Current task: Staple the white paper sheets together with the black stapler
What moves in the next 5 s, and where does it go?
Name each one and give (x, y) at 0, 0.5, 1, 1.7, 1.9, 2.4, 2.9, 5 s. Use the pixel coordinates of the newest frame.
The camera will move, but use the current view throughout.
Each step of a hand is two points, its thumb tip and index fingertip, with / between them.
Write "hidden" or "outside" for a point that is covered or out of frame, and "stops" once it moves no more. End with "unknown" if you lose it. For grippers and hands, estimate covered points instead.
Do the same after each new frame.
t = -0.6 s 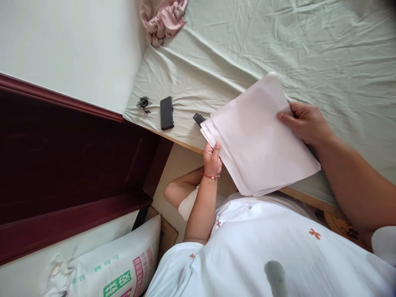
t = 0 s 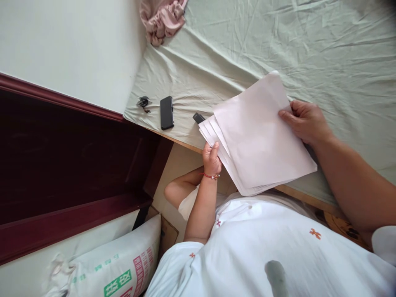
stack of white paper sheets: (259, 136) (259, 137) (258, 139) (256, 142) (256, 144) (247, 137) (214, 91) (253, 123)
left hand: (219, 141)/(218, 136) (222, 142)/(217, 134) (223, 140)/(221, 135) (221, 139)/(221, 135) (219, 138)/(220, 136) (213, 136)/(208, 135) (186, 115)/(189, 108) (214, 150)/(205, 144)
right hand: (278, 116)/(285, 120) (276, 117)/(285, 121) (277, 116)/(284, 121) (277, 116)/(281, 119) (276, 117)/(279, 120) (275, 110)/(278, 113) (279, 115)/(267, 111) (277, 140)/(277, 126)

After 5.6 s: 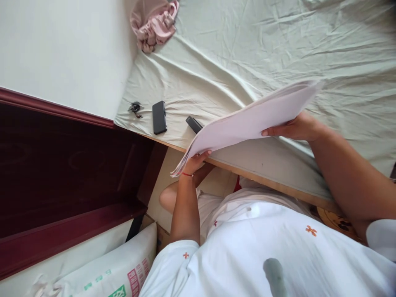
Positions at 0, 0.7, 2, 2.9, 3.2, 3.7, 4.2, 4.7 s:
stack of white paper sheets: (247, 122) (235, 126) hidden (255, 147) (256, 152) (257, 152) (257, 152) (257, 145)
left hand: (209, 150)/(200, 149) (205, 144)/(208, 143) (193, 138)/(190, 130) (198, 143)/(200, 127) (196, 143)/(192, 124) (197, 144)/(194, 124) (198, 143)/(194, 123) (201, 138)/(195, 125)
right hand: (262, 140)/(261, 120) (268, 126)/(269, 116) unknown

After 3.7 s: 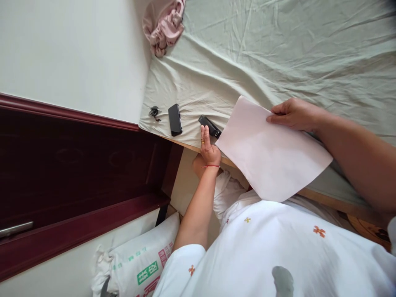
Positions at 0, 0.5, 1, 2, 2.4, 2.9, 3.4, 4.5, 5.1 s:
stack of white paper sheets: (271, 151) (271, 151) (271, 145) (259, 133) (262, 135) (260, 134) (261, 132) (261, 134) (263, 136)
black stapler: (210, 126) (210, 127) (207, 123) (204, 116) stops
left hand: (210, 144)/(205, 124) (210, 142)/(205, 124) (212, 138)/(206, 125) (226, 137)/(220, 140) (218, 136)/(220, 139) (213, 135)/(217, 136) (219, 136)/(220, 136) (222, 137)/(223, 141) (229, 139)/(228, 141)
right hand: (262, 124)/(273, 126) (264, 123)/(273, 127) (267, 119)/(270, 120) (265, 116)/(272, 111) (268, 111)/(270, 110) (273, 112)/(270, 111) unknown

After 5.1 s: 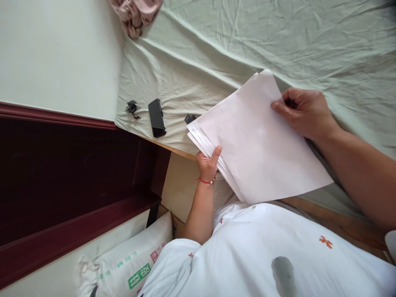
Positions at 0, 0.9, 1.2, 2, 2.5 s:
stack of white paper sheets: (259, 142) (248, 138) (217, 119) (213, 69) (224, 72)
left hand: (220, 145)/(219, 146) (215, 142)/(211, 139) (193, 139)/(190, 135) (186, 112)/(193, 106) (199, 146)/(188, 135)
right hand: (273, 107)/(279, 110) (268, 108)/(272, 106) (263, 107)/(266, 106) (268, 124)/(260, 105) (281, 113)/(283, 100)

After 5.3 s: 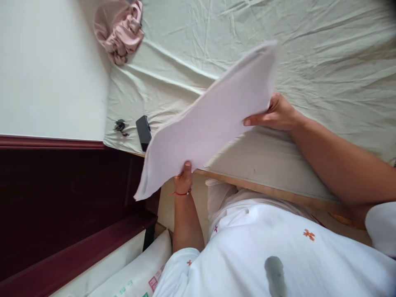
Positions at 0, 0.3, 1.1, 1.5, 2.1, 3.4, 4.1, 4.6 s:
stack of white paper sheets: (207, 122) (207, 124) (240, 154) (248, 149) (249, 150) (248, 154) stops
right hand: (242, 128)/(247, 120) (241, 132)/(243, 122) (246, 126)/(239, 116) (240, 132)/(245, 126) (238, 125)/(241, 125) (236, 127)/(240, 125) (236, 126)/(241, 126) (236, 130)/(246, 128)

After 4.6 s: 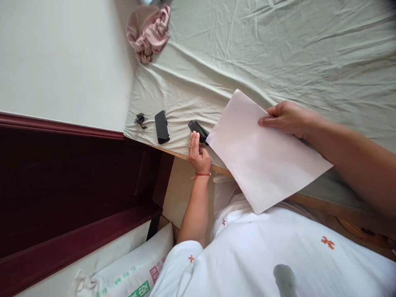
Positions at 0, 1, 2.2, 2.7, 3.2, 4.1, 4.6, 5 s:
stack of white paper sheets: (264, 153) (257, 139) (257, 140) (257, 140) (259, 141) (260, 143) stops
left hand: (201, 148)/(198, 131) (229, 143)/(223, 140) (207, 139)/(212, 137) (212, 138)/(214, 136) (221, 138)/(218, 137) (222, 139)/(219, 136) (227, 141)/(222, 140) (228, 141)/(223, 139)
right hand: (251, 127)/(261, 126) (269, 120)/(274, 113) unknown

